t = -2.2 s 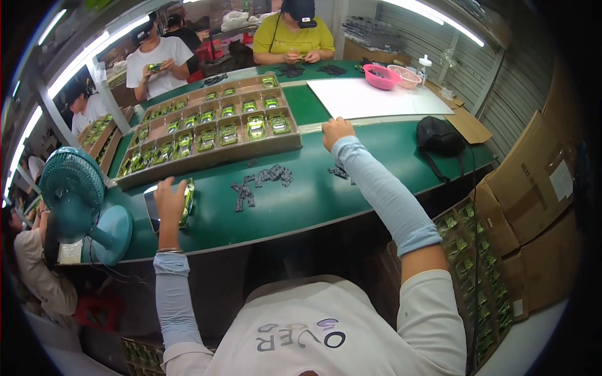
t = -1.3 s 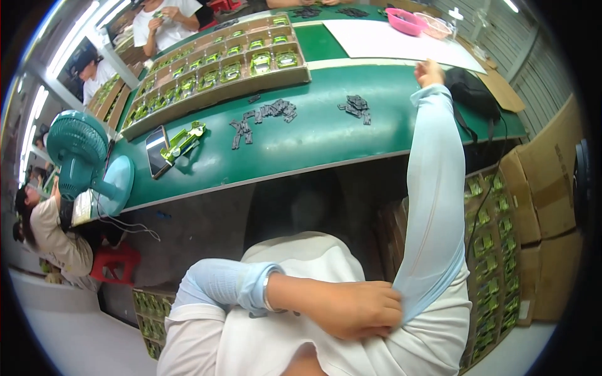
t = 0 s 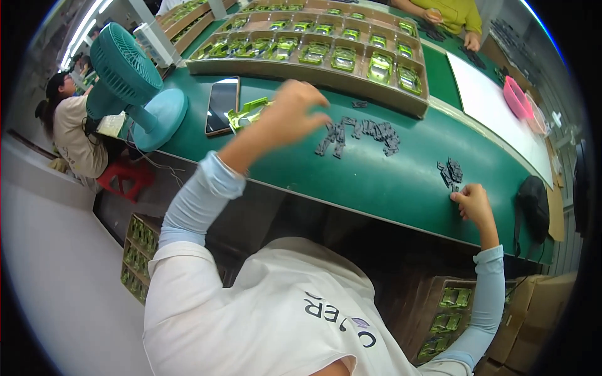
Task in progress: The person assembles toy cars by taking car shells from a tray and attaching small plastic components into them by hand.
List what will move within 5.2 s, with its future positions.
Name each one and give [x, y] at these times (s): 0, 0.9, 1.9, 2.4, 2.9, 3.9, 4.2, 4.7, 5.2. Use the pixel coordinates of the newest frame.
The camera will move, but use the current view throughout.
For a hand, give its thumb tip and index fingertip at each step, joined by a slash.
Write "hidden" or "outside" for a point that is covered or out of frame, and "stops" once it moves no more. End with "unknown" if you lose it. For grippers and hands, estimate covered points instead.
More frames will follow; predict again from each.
green toy car shell: [247, 114] [288, 96] [376, 116] [378, 122] [377, 130] [390, 122] [390, 121] [397, 139] [402, 150]
small black plastic part: [454, 191] [463, 153] [389, 122] [378, 138] [379, 148] hidden hidden hidden hidden
left hand: [323, 119]/[321, 106] [268, 77]/[304, 82] [388, 145]/[379, 90] [386, 155]/[391, 101] [388, 162]/[393, 108] [397, 152]/[381, 111] [395, 157]/[383, 111] [382, 147]/[387, 121] [384, 150]/[389, 130]
right hand: [453, 195]/[462, 202] [462, 162]/[465, 161] [400, 128]/[403, 118] [388, 152]/[393, 134] [393, 158]/[394, 143] [407, 116]/[401, 125] [403, 123]/[399, 130] [396, 130]/[392, 127] [394, 154]/[388, 111]

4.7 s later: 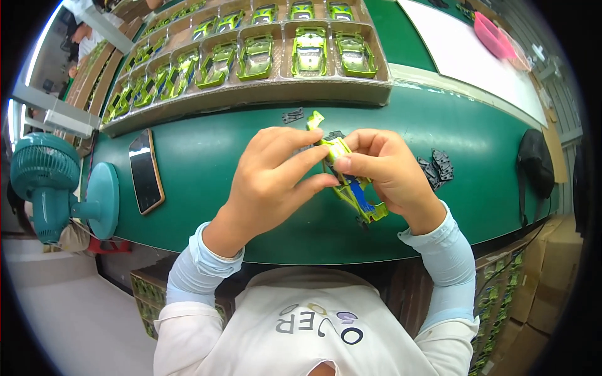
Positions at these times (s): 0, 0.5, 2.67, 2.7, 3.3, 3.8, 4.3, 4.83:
green toy car shell: [346, 172] [354, 193] [333, 207] [335, 209] [328, 196] [334, 183] [330, 208] [330, 182]
small black plastic part: hidden hidden [346, 208] [348, 209] [347, 201] [349, 188] hidden hidden
left hand: [328, 184]/[324, 148] [331, 190]/[331, 163] [319, 168]/[326, 151] [318, 169]/[327, 152] [318, 166]/[318, 146] [308, 164]/[308, 140] [315, 179]/[322, 168] [317, 144]/[345, 145]
right hand: [341, 161]/[337, 150] [340, 215]/[322, 132] [344, 147]/[328, 129] [341, 151]/[325, 134] [347, 142]/[337, 133] [357, 132]/[346, 122] [334, 184]/[330, 168] [340, 176]/[340, 161]

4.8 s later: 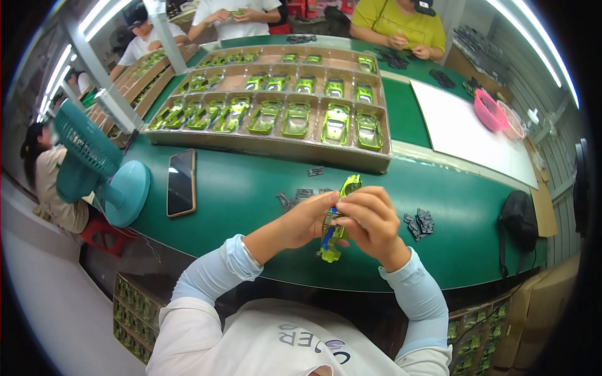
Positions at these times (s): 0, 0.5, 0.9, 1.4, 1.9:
green toy car shell: [338, 218] [242, 123] [215, 63] hidden hidden
left hand: [333, 190]/[351, 197] [235, 106]/[252, 114] [211, 55]/[210, 61] [224, 20]/[221, 15] [199, 173]/[174, 160]
right hand: [346, 213]/[348, 201] [364, 189]/[365, 185] [351, 208]/[350, 202] [374, 188]/[379, 177] unknown

